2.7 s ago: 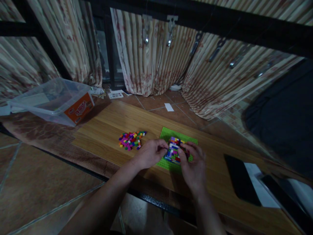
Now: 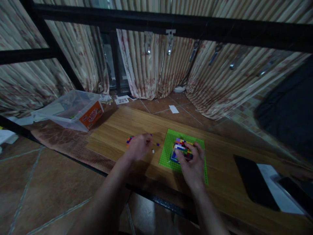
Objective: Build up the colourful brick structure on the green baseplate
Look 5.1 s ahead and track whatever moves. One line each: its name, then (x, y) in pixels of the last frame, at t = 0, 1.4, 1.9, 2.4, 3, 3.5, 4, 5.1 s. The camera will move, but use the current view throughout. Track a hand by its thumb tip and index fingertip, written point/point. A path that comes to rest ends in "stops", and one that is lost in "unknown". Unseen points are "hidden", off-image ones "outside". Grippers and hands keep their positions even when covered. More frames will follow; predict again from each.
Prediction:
small white brick: (153, 151) (179, 152) (182, 152) (178, 153) (178, 153) hidden hidden hidden
small orange-red brick: hidden hidden hidden hidden hidden (172, 151) (175, 148) (179, 153)
left hand: (152, 144)/(154, 145) (175, 153)/(177, 155) (167, 148)/(169, 150) (171, 152)/(173, 153) (172, 153)/(174, 155) (171, 152)/(174, 154) (176, 151)/(177, 150) (176, 149)/(176, 151)
right hand: (179, 150)/(185, 145) (179, 153)/(176, 151) (185, 154)/(182, 152) (179, 155)/(178, 155) (179, 154)/(177, 155) (179, 154)/(178, 154) (180, 153)/(178, 149) (181, 154)/(181, 155)

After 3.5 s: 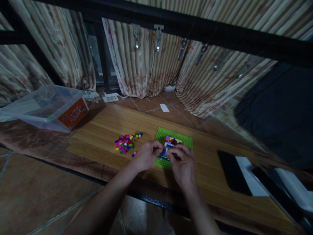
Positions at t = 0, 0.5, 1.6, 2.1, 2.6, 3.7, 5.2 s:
small orange-red brick: (161, 149) (164, 146) (168, 151) (169, 152) hidden hidden hidden
small white brick: hidden hidden hidden (142, 151) hidden (157, 139) (168, 151)
small purple and pink brick piece: (134, 154) (134, 154) (134, 154) (134, 154) hidden hidden (152, 146)
left hand: (161, 151)/(163, 152) (165, 149)/(166, 149) (165, 148)/(165, 149) (168, 150)/(166, 147) (159, 142)/(157, 141) (139, 146)/(141, 148) (151, 147)/(154, 148)
right hand: (168, 152)/(167, 152) (169, 151)/(167, 148) (170, 152)/(170, 153) (170, 152)/(171, 154) (174, 151)/(173, 151) (161, 144)/(155, 140) (170, 149)/(171, 154)

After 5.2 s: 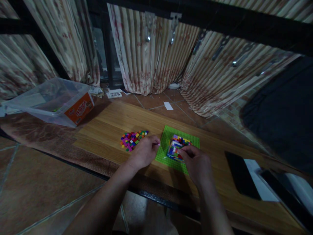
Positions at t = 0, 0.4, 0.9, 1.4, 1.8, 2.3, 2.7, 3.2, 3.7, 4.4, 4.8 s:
small purple and pink brick piece: (159, 144) (165, 145) (171, 146) (174, 149) hidden hidden hidden hidden hidden hidden hidden
left hand: (158, 146)/(161, 147) (165, 148)/(166, 145) (173, 151)/(173, 150) (177, 156)/(178, 148) (165, 145)/(168, 145) stops
right hand: (179, 149)/(179, 153) (179, 149)/(179, 154) (172, 149)/(170, 146) (176, 151)/(175, 153) (189, 148)/(187, 145) (184, 152)/(182, 153) (183, 151)/(180, 153) (182, 152)/(179, 153) (185, 153)/(182, 155) (185, 152)/(180, 153) (184, 151)/(180, 149)

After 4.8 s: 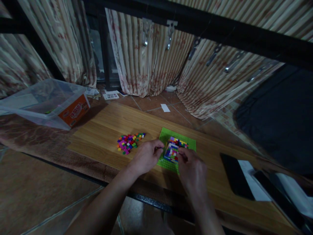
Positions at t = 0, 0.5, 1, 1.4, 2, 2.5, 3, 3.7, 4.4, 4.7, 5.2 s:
left hand: (161, 150)/(165, 149) (161, 150)/(165, 150) (161, 150)/(165, 149) (165, 153)/(167, 152) (170, 153)/(173, 150) (173, 152)/(172, 145) (165, 148)/(165, 147) (165, 152)/(167, 152) (165, 152)/(168, 153) (165, 152)/(168, 153) (166, 156)/(169, 154)
right hand: (181, 154)/(177, 151) (183, 152)/(181, 149) (179, 151)/(181, 150) (178, 150)/(181, 150) (177, 152)/(172, 148) (173, 154)/(170, 151) (182, 155)/(181, 154) (177, 155)/(178, 155) (182, 153)/(181, 156) (181, 152)/(184, 152) (177, 153)/(184, 153)

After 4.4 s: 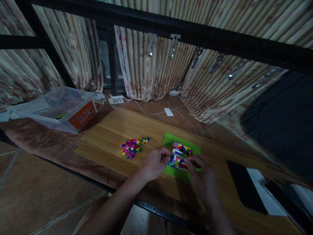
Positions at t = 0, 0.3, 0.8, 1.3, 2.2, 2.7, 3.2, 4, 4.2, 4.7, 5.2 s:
small magenta brick: hidden hidden hidden hidden hidden (154, 154) (164, 164) (184, 162) stops
left hand: (170, 158)/(172, 159) (169, 158)/(172, 159) (170, 162)/(173, 160) (137, 144)/(142, 143) (131, 155)/(136, 152) (151, 153)/(151, 158) (163, 165)/(162, 169) (170, 160)/(167, 165) (170, 160)/(167, 165) (171, 162)/(168, 166) (173, 163)/(171, 167)
right hand: (187, 159)/(186, 162) (186, 159)/(189, 158) (182, 159)/(189, 160) (187, 159)/(189, 160) (138, 161)/(134, 157) (154, 157)/(153, 153) (164, 167)/(160, 160) (187, 162)/(187, 161) stops

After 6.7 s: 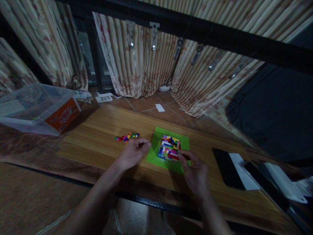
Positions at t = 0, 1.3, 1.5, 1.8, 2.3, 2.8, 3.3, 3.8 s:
small dark purple brick: (146, 144) (146, 144) (146, 144) (146, 144) (161, 150) (165, 154) (181, 150) (179, 152)
left hand: (152, 145)/(150, 151) (141, 144)/(144, 146) (140, 145)/(145, 143) (144, 145)/(146, 146) (162, 152)/(162, 152) (168, 156)/(166, 163) (134, 136)/(136, 137) (135, 137)/(132, 133)
right hand: (179, 155)/(177, 153) (172, 153)/(175, 151) (172, 152)/(175, 151) (181, 150)/(181, 147) (174, 157)/(171, 152) (167, 160)/(164, 154) (184, 153)/(181, 150) (180, 155)/(176, 152)

